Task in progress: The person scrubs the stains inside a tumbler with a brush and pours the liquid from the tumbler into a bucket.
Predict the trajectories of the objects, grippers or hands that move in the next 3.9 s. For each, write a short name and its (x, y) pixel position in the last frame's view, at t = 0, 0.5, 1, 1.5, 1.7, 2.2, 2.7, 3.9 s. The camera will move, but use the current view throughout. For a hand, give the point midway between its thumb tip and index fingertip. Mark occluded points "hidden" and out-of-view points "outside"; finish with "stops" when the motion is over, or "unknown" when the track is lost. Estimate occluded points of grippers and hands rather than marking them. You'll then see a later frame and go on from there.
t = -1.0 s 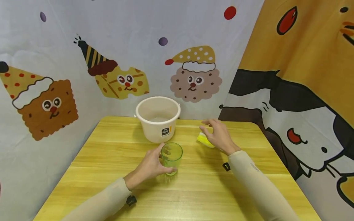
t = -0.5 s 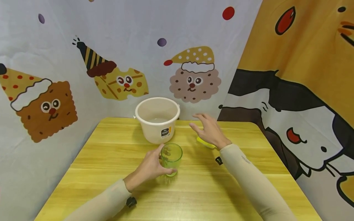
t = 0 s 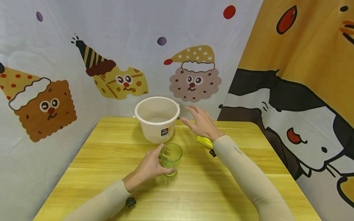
green translucent tumbler: (171, 159) (171, 160) (171, 159) (171, 159) (171, 159) (171, 159) (171, 159) (167, 153)
left hand: (174, 160) (174, 161) (174, 160) (174, 160) (174, 160) (174, 160) (175, 160) (171, 153)
right hand: (184, 113) (179, 109) (174, 107) (170, 106) stops

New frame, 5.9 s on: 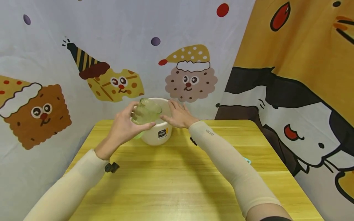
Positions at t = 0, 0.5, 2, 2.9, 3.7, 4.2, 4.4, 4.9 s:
green translucent tumbler: (146, 115) (141, 110) (134, 102) (139, 99) (143, 100) stops
left hand: (148, 115) (144, 110) (140, 100) (143, 94) (145, 95) (145, 97) (144, 98) (146, 102)

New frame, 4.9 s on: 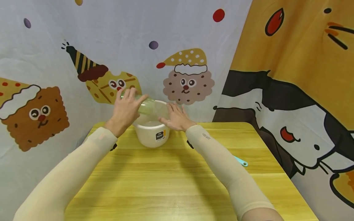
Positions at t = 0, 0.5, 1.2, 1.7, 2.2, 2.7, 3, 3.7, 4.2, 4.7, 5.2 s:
green translucent tumbler: (140, 104) (139, 107) (141, 111) (144, 119) (148, 129) (154, 139) (156, 145) (161, 156) (162, 159) stops
left hand: (144, 104) (144, 105) (145, 109) (147, 117) (151, 128) (157, 137) (160, 139) (164, 152) (166, 157) stops

